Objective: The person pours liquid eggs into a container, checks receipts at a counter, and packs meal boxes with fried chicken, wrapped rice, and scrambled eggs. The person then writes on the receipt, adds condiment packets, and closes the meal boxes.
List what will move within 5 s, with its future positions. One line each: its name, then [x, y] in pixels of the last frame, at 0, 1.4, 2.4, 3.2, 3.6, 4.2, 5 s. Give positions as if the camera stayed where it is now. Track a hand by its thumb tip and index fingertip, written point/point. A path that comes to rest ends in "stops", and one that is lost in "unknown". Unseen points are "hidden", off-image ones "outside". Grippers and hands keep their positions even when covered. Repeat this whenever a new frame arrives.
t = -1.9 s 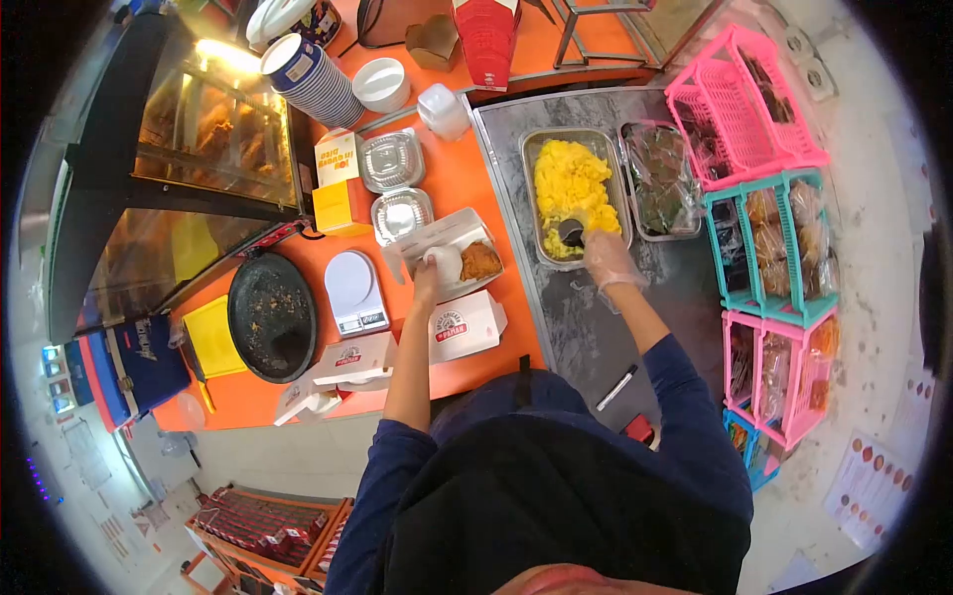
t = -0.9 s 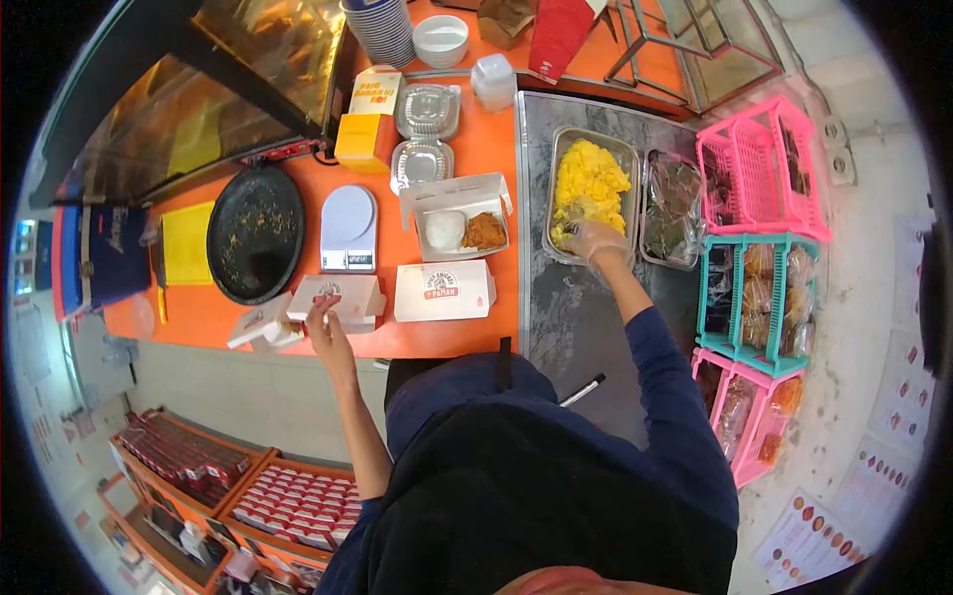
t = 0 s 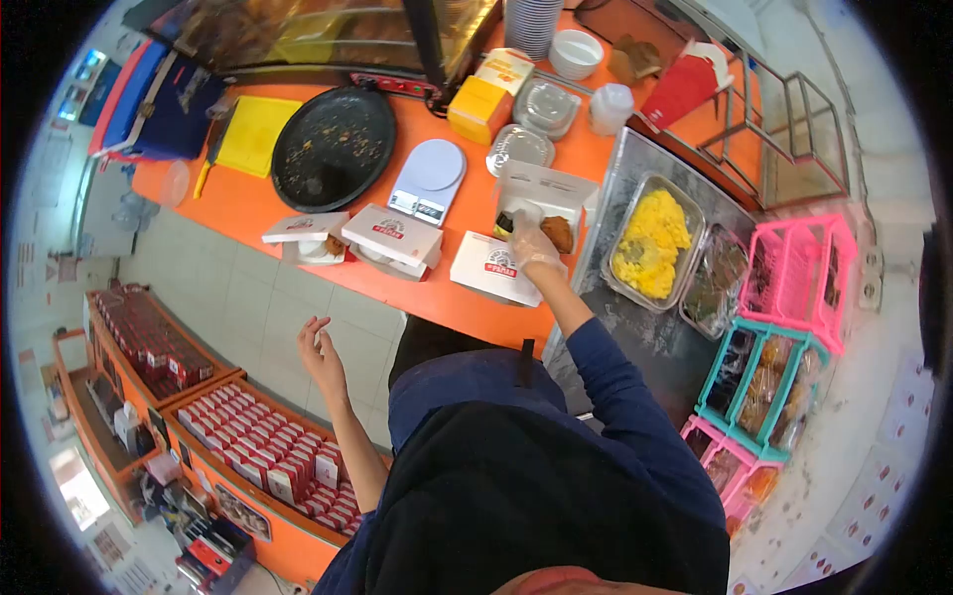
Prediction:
black serving scoop: [506, 225] hidden [582, 363] [661, 257] [630, 255] [630, 287] [489, 260]
white paper receipt: hidden [402, 318] [294, 361] [326, 314] [351, 282] [490, 248] [488, 213]
left hand: [324, 329]/[327, 316] [397, 314]/[391, 310] [298, 362]/[300, 342] [335, 323]/[323, 293] [361, 291]/[345, 259] [479, 265]/[491, 244] [480, 224]/[482, 223]
right hand: [518, 227]/[524, 215] [452, 370]/[457, 375] [571, 371]/[577, 358] [659, 264]/[674, 257] [629, 264]/[642, 263] [623, 290]/[621, 294] [483, 269]/[497, 263]

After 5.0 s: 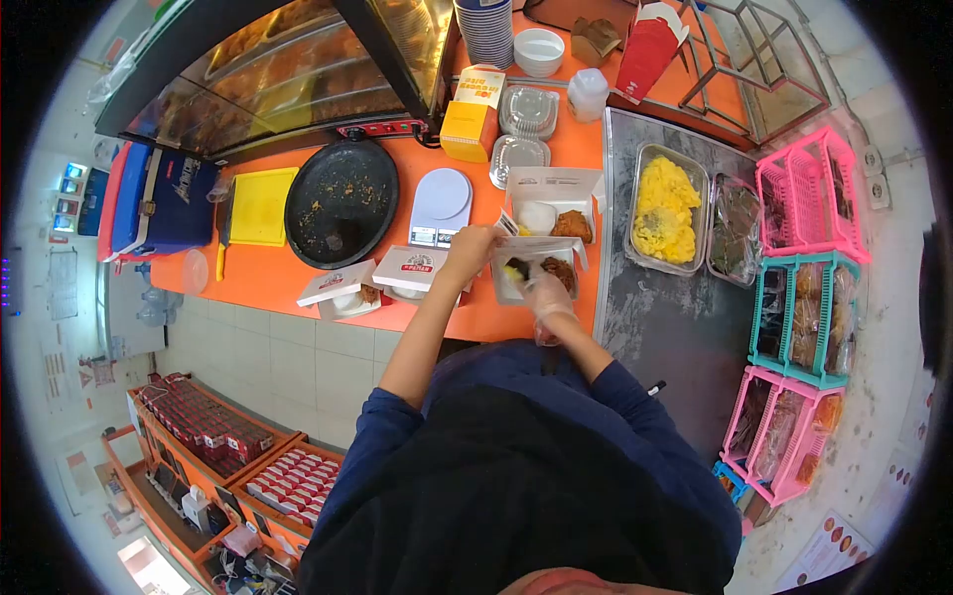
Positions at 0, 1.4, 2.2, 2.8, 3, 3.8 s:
black serving scoop: [518, 269] [646, 223] [498, 306] [419, 272] [401, 277] [654, 225]
white paper receipt: [505, 226] [511, 240] [380, 237] [387, 228] [385, 227] [406, 238]
left hand: [501, 238]/[502, 236] [503, 266]/[517, 247] [384, 279]/[386, 243] [380, 236]/[386, 232] [378, 236]/[385, 232] [413, 258]/[421, 245]
right hand: [514, 279]/[526, 271] [651, 224]/[655, 211] [510, 297]/[513, 314] [410, 277]/[421, 272] [405, 293]/[420, 267] [663, 228]/[668, 229]

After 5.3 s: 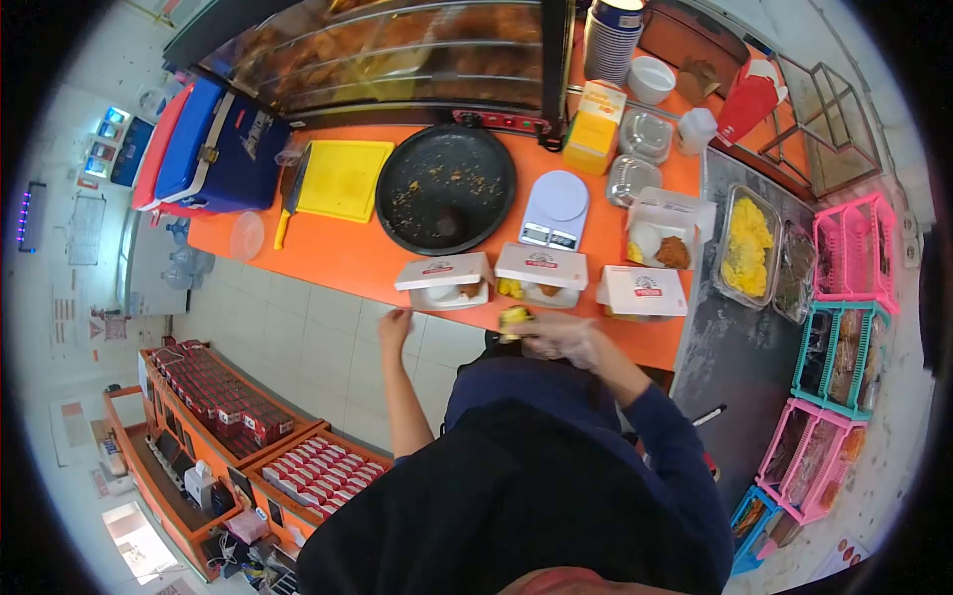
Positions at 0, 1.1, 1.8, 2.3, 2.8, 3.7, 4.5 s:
black serving scoop: [515, 321] [511, 319] [734, 269] stops
white paper receipt: hidden [377, 313] [482, 231] [771, 294] [741, 370] [720, 344] [720, 344]
white marker with black cap: [709, 415] [709, 415] [709, 415] [709, 415] [709, 415] [714, 407] [720, 374]
left hand: [408, 307]/[401, 307] [375, 318]/[370, 300] [508, 248]/[495, 220] [774, 348]/[789, 320] [750, 395]/[765, 371] [716, 371]/[731, 335] [716, 366]/[729, 329]
right hand: [515, 321]/[525, 329] [530, 315]/[526, 322] [759, 275]/[761, 279] [788, 353]/[805, 362] [783, 409]/[793, 411] [727, 405]/[731, 398] [735, 357]/[727, 357]

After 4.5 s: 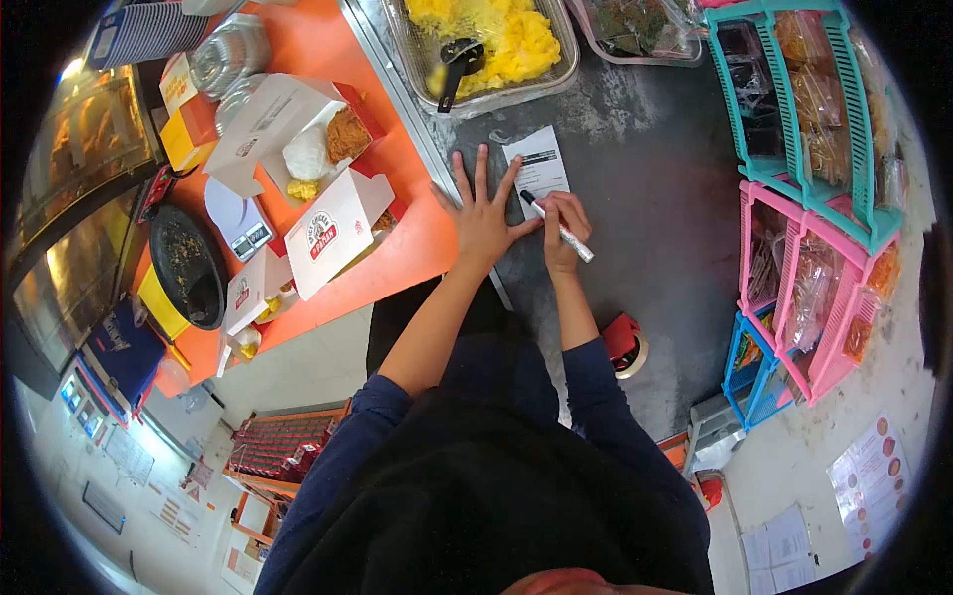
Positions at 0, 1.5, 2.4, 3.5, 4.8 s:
green sauce packet: hidden hidden [670, 15] [293, 168] [293, 168]
left hand: [539, 220]/[519, 157] [541, 222]/[520, 156] [539, 228]/[519, 158] [262, 301]/[273, 292] [237, 337]/[249, 336]
right hand: [558, 197]/[548, 199] [556, 209]/[552, 197] [666, 11]/[679, 1] [302, 223]/[305, 207] [524, 111]/[527, 108]

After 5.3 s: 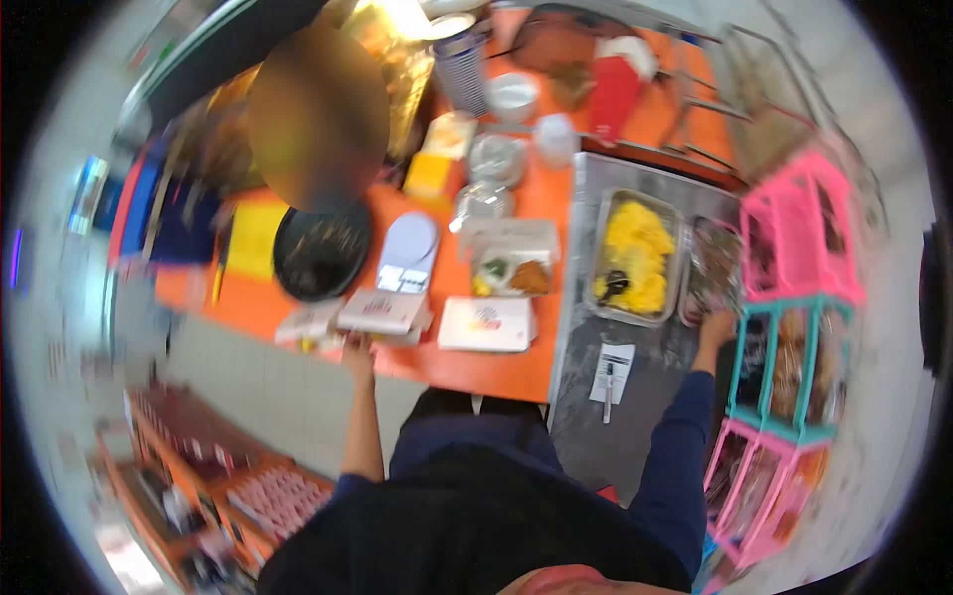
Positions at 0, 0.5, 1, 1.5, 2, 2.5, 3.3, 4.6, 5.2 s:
left hand: [362, 329]/[364, 333] [386, 332]/[375, 312] [332, 400]/[338, 392] [388, 401]/[412, 405] [502, 469]/[510, 469] [529, 489]/[535, 484] [571, 516]/[585, 500] [404, 363]/[406, 359] [497, 436]/[491, 429]
right hand: [711, 311]/[718, 302] [546, 352]/[541, 347] [302, 359]/[304, 354] [548, 523]/[559, 518] [675, 563]/[686, 567] [691, 561]/[698, 565] [588, 519]/[590, 505] [585, 474]/[590, 469] [681, 560]/[687, 562]

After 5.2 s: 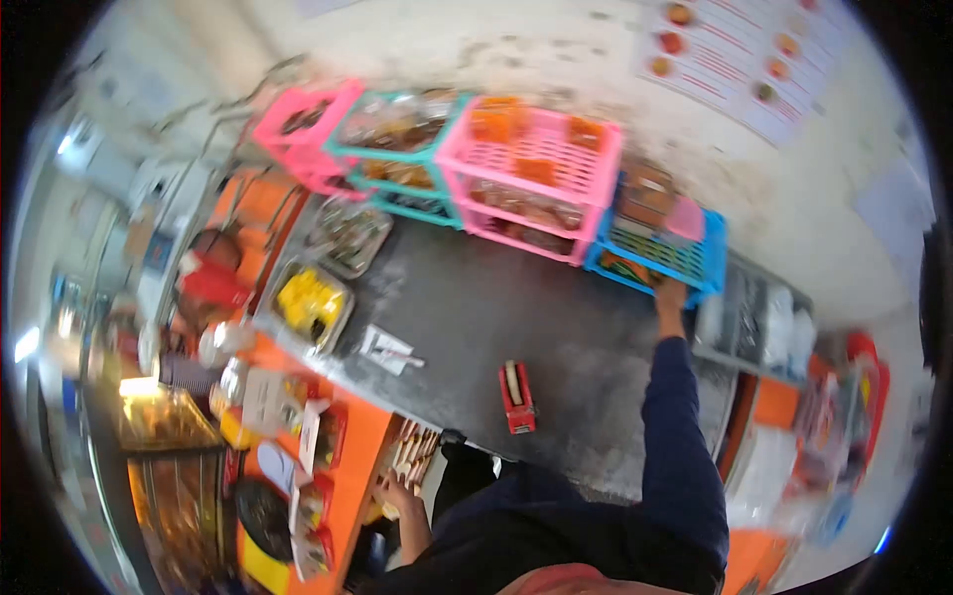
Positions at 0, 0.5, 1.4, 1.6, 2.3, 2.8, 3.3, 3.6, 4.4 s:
white paper meal box: [320, 436] [320, 436] [320, 436] [320, 436] [346, 446] [345, 443] [354, 433] [351, 449] [467, 432]
left hand: [387, 465]/[387, 467] [360, 521]/[363, 522] [313, 578]/[308, 576] [314, 502]/[293, 496] [324, 472]/[318, 461] [349, 470]/[320, 443] [351, 461]/[330, 432] [354, 471]/[325, 442] [460, 462]/[447, 430]
right hand: [660, 270]/[667, 261] [627, 303]/[626, 292] [334, 448]/[327, 435] [326, 409]/[314, 388] [338, 427]/[331, 417] [355, 452]/[315, 436] [377, 438]/[369, 420] [510, 420]/[516, 417] [480, 456]/[482, 457]

